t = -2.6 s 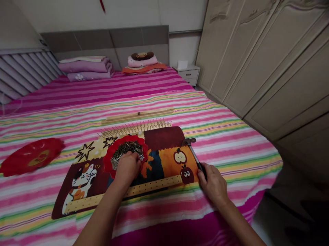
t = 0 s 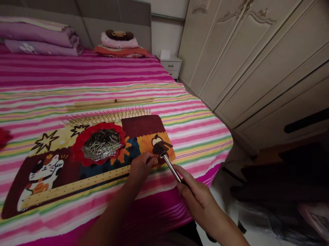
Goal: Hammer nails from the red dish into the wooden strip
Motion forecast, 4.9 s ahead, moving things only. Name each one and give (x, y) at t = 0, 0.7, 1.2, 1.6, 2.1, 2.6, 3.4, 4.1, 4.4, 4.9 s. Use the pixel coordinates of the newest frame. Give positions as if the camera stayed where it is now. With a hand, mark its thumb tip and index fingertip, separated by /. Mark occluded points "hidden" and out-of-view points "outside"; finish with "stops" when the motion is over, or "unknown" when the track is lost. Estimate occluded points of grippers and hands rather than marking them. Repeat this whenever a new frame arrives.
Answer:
claw hammer with black grip: (178, 178) (183, 175) (181, 178) (182, 180) (182, 181) (181, 182) (180, 174) stops
small steel nail: hidden hidden (116, 143) (137, 155) (146, 156) (149, 160) (147, 161) hidden hidden hidden
left hand: (153, 158)/(153, 161) (112, 146)/(114, 145) (115, 145)/(117, 143) (138, 157)/(137, 155) (149, 156)/(146, 155) (148, 159)/(148, 160) (143, 160)/(146, 159) (116, 142)/(118, 144) (114, 140)/(114, 143) (119, 160)/(120, 158)
right hand: (179, 184)/(171, 166) (185, 181)/(181, 165) (182, 181)/(178, 167) (181, 180)/(177, 166) (181, 182)/(176, 169) (180, 183)/(174, 169) (180, 178)/(178, 163) (182, 175)/(181, 163) stops

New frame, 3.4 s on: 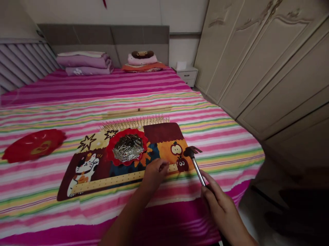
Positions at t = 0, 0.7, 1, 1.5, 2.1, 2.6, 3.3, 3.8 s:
claw hammer with black grip: (203, 184) (204, 182) (203, 183) (204, 184) (204, 185) (203, 186) (200, 189) (189, 193)
small steel nail: hidden hidden hidden (146, 162) (160, 162) (162, 163) (165, 166) (164, 167)
left hand: (165, 165)/(167, 164) (140, 146)/(141, 148) (139, 144)/(139, 147) (146, 162)/(145, 160) (161, 163)/(158, 160) (164, 162)/(161, 161) (164, 165)/(165, 166) (164, 166)/(165, 169)
right hand: (204, 188)/(200, 172) (204, 185)/(202, 173) (204, 186)/(201, 173) (203, 186)/(201, 173) (203, 187)/(200, 173) (203, 186)/(200, 173) (201, 190)/(193, 173) (191, 195)/(182, 177)

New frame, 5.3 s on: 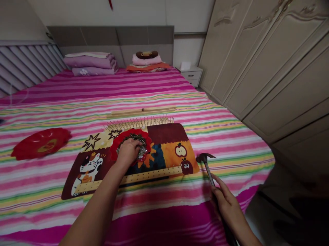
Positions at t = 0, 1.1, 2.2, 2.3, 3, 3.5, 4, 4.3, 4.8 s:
claw hammer with black grip: (213, 187) (212, 186) (211, 191) (203, 194) (212, 186) (212, 188) stops
small steel nail: hidden (151, 158) (164, 169) (165, 168) (164, 170) hidden hidden hidden hidden
small steel nail: hidden hidden hidden hidden hidden hidden (137, 149) (135, 152) (145, 161)
left hand: (137, 147)/(141, 145) (152, 159)/(149, 158) (163, 169)/(164, 169) (163, 169)/(164, 169) (161, 170)/(163, 168) (138, 150)/(135, 154) (137, 150)/(135, 152) (137, 152)/(134, 152) (147, 163)/(144, 161)
right hand: (212, 185)/(211, 175) (211, 185)/(210, 174) (211, 191)/(205, 175) (205, 195)/(198, 177) (211, 186)/(210, 172) (211, 186)/(211, 176) stops

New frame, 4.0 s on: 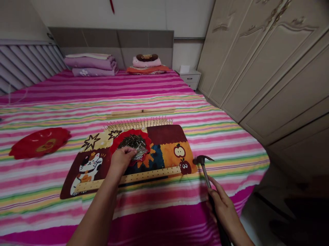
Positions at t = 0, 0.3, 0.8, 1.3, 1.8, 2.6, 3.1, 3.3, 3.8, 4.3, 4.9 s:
claw hammer with black grip: (210, 189) (209, 188) (209, 188) (209, 189) (209, 188) (183, 198) (208, 186) stops
small steel nail: (137, 149) (135, 152) (146, 160) (155, 167) (158, 169) (157, 171) hidden hidden hidden hidden hidden
left hand: (137, 150)/(135, 152) (137, 151)/(134, 152) (147, 162)/(145, 160) (156, 167)/(155, 168) (157, 169)/(158, 169) (157, 171)/(158, 174) (137, 158)/(139, 158) (135, 150)/(133, 153) (133, 152)/(132, 157) (138, 174)/(137, 179) (145, 174)/(141, 178)
right hand: (208, 185)/(208, 176) (208, 186)/(207, 176) (208, 187)/(208, 177) (208, 187)/(207, 176) (208, 187)/(207, 176) (184, 200)/(176, 183) (206, 184)/(206, 174) (206, 185)/(205, 175) stops

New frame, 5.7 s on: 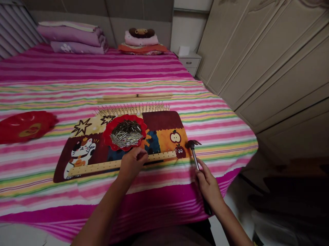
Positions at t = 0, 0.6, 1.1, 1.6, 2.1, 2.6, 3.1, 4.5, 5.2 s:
claw hammer with black grip: (198, 170) (189, 174) (170, 178) (201, 168) (200, 170) (199, 170) (199, 170) (173, 179) (198, 169)
small steel nail: hidden hidden hidden hidden hidden (131, 138) (135, 143) (144, 157) (142, 157)
left hand: (146, 155)/(146, 156) (147, 156)/(148, 156) (147, 157)/(147, 158) (136, 150)/(139, 147) (132, 140)/(133, 142) (131, 139)/(131, 141) (136, 145)/(133, 144) (143, 158)/(143, 160) (139, 157)/(142, 157)
right hand: (197, 170)/(197, 160) (190, 174)/(185, 159) (171, 182)/(164, 166) (199, 166)/(201, 157) (198, 166)/(199, 158) (198, 167)/(199, 158) (197, 167)/(198, 159) (173, 180)/(168, 164) (196, 169)/(196, 158)

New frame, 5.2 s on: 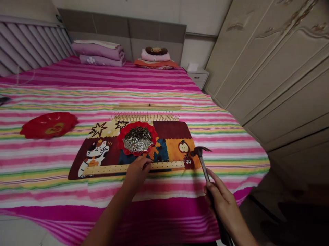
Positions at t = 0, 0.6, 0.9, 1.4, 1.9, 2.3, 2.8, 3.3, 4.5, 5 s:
claw hammer with black grip: (208, 182) (208, 184) (208, 185) (208, 184) (207, 185) (208, 185) (175, 188) (183, 183) (209, 182) (209, 182)
small steel nail: hidden hidden hidden hidden hidden hidden hidden hidden (137, 141) (141, 158)
left hand: (149, 163)/(151, 163) (139, 143)/(139, 145) (138, 143)/(139, 144) (146, 161)/(143, 159) (147, 162)/(147, 162) (146, 163)/(147, 163) (147, 164)/(148, 165) (147, 164)/(148, 165) (136, 144)/(137, 142) (143, 160)/(141, 157)
right hand: (207, 181)/(205, 169) (208, 182)/(206, 173) (208, 183)/(205, 173) (207, 183)/(206, 173) (207, 184)/(205, 173) (207, 183)/(206, 173) (175, 190)/(168, 174) (183, 184)/(179, 169) (209, 180)/(208, 171) (208, 181)/(207, 171)

